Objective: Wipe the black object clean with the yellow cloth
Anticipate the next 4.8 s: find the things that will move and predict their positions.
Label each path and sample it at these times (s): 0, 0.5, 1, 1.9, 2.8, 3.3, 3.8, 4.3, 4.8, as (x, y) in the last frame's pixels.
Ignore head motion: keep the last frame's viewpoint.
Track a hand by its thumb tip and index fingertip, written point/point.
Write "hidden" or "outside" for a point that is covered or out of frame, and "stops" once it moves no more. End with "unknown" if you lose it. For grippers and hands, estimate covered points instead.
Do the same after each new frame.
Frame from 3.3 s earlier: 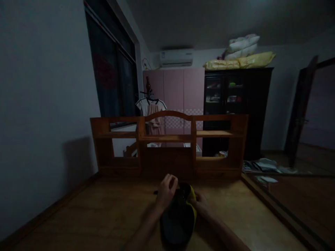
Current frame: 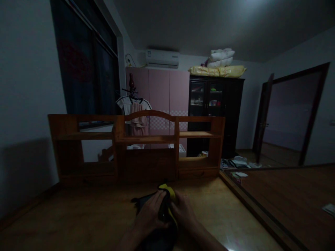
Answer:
left hand: (165, 223)/(166, 193) (165, 222)/(165, 193) (164, 218)/(166, 193) (164, 217)/(166, 193) (164, 218)/(166, 193) (164, 218)/(166, 193) (165, 218)/(166, 192) (166, 215)/(165, 193) (166, 214)/(165, 191)
right hand: (171, 202)/(168, 193) (171, 201)/(167, 195) (171, 201)/(168, 195) (170, 200)/(168, 196) (171, 201)/(168, 194) (171, 201)/(168, 195) (171, 201)/(169, 195) (170, 197)/(171, 188) (172, 196)/(169, 191)

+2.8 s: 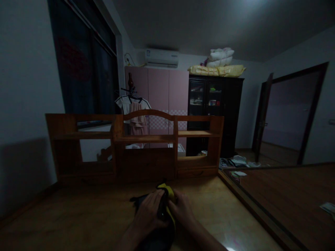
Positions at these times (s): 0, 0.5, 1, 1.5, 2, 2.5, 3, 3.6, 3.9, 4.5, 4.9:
yellow cloth: (169, 192) (169, 192) (170, 194) (170, 194) (169, 197) (168, 197) (169, 199) (169, 196) (169, 196) (169, 195) (167, 193)
left hand: (163, 217)/(165, 192) (162, 217)/(165, 192) (163, 217)/(165, 192) (164, 214)/(164, 192) (164, 213)/(163, 190) (164, 214)/(164, 191) (164, 214)/(164, 188) (163, 212)/(163, 189) (165, 212)/(162, 187) stops
right hand: (169, 200)/(167, 193) (169, 200)/(166, 194) (170, 200)/(167, 194) (168, 196)/(170, 187) (170, 195)/(167, 190) (169, 200)/(165, 190) (169, 200)/(164, 189) (169, 199)/(167, 185) stops

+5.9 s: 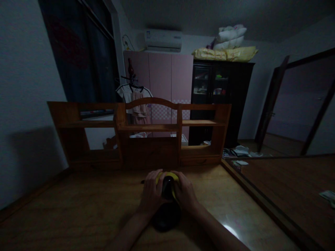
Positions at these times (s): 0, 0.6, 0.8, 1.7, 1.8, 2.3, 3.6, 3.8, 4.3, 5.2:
black headset-like device: (167, 202) (167, 202) (167, 202) (170, 198) (171, 198) (169, 202) (167, 196) stops
left hand: (172, 193)/(165, 174) (174, 198)/(167, 173) (172, 196)/(169, 175) (173, 194)/(170, 176) (172, 193)/(170, 176) (170, 191)/(167, 179) (157, 184)/(161, 183) (157, 184)/(160, 182) (165, 185)/(169, 176) (164, 187)/(173, 178)
right hand: (176, 182)/(171, 173) (176, 183)/(176, 167) (178, 186)/(175, 167) (177, 184)/(174, 174) (177, 184)/(174, 174) (176, 185)/(173, 179) (178, 192)/(174, 175) (178, 191)/(174, 174) (176, 185)/(176, 173) (178, 186)/(177, 174)

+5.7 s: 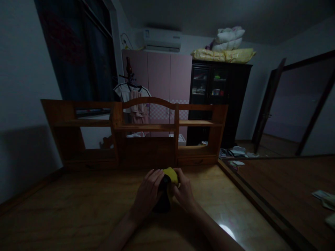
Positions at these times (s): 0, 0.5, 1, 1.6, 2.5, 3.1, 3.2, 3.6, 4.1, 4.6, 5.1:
black headset-like device: (163, 194) (163, 193) (161, 193) (163, 195) (162, 196) (161, 199) (162, 200) stops
yellow cloth: (171, 176) (171, 177) (170, 181) (170, 179) (169, 179) (168, 182) (169, 182) (170, 180) (169, 180) (170, 179) (170, 185)
left hand: (161, 187)/(164, 174) (159, 186)/(166, 174) (165, 190)/(162, 171) (167, 200)/(167, 177) (165, 196)/(163, 175) (164, 196)/(163, 175) (164, 196)/(163, 175) (165, 197)/(164, 175) (161, 190)/(162, 177) (164, 191)/(162, 175) (166, 195)/(162, 176)
right hand: (174, 185)/(172, 172) (174, 186)/(171, 173) (172, 181)/(170, 171) (170, 183)/(166, 174) (168, 185)/(166, 178) (168, 186)/(164, 178) (168, 188)/(164, 178) (166, 187)/(162, 182) (165, 183)/(161, 182) (164, 185)/(162, 181) (170, 180)/(169, 174)

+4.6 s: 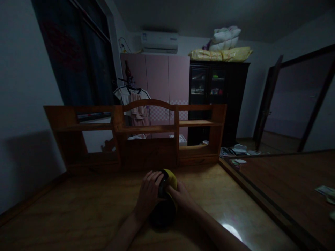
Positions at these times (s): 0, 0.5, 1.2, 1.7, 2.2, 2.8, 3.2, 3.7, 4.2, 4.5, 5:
yellow cloth: (172, 179) (172, 185) (171, 187) (171, 188) (167, 174) (169, 179) (171, 183) (173, 187) (171, 186) (171, 185) (170, 177)
left hand: (167, 191)/(164, 175) (169, 195)/(164, 176) (168, 196)/(165, 176) (168, 194)/(166, 176) (166, 192)/(170, 178) (166, 195)/(170, 176) (166, 198)/(172, 178) (166, 196)/(169, 176) (169, 199)/(168, 177) (169, 199)/(168, 177) (164, 190)/(167, 176)
right hand: (166, 185)/(164, 181) (172, 180)/(171, 174) (169, 188)/(166, 178) (169, 190)/(166, 178) (168, 188)/(167, 176) (169, 188)/(169, 177) (170, 185)/(169, 178) (170, 183)/(167, 176) (170, 186)/(165, 176) (170, 187)/(165, 175) (173, 182)/(169, 168)

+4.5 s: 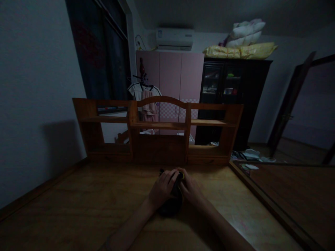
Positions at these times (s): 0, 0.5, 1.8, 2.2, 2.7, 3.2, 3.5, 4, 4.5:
black headset-like device: (171, 195) (173, 194) (173, 191) (172, 190) (172, 192) (174, 193) (174, 191) (181, 182) (178, 184)
yellow cloth: (182, 181) (182, 172) (181, 175) (180, 174) (179, 179) (181, 177) (183, 172) (186, 165) (180, 171)
left hand: (179, 193)/(179, 173) (174, 184)/(178, 171) (174, 186)/(177, 169) (173, 185)/(180, 175) (177, 188)/(175, 173) (177, 188)/(176, 169) (176, 185)/(175, 166) (178, 179)/(178, 176) (176, 176)/(175, 174)
right hand: (180, 182)/(176, 170) (184, 177)/(181, 163) (178, 181)/(176, 173) (176, 180)/(175, 171) (179, 175)/(174, 173) (182, 175)/(177, 172) (184, 177)/(181, 169) (190, 173)/(187, 165) (183, 175)/(185, 162)

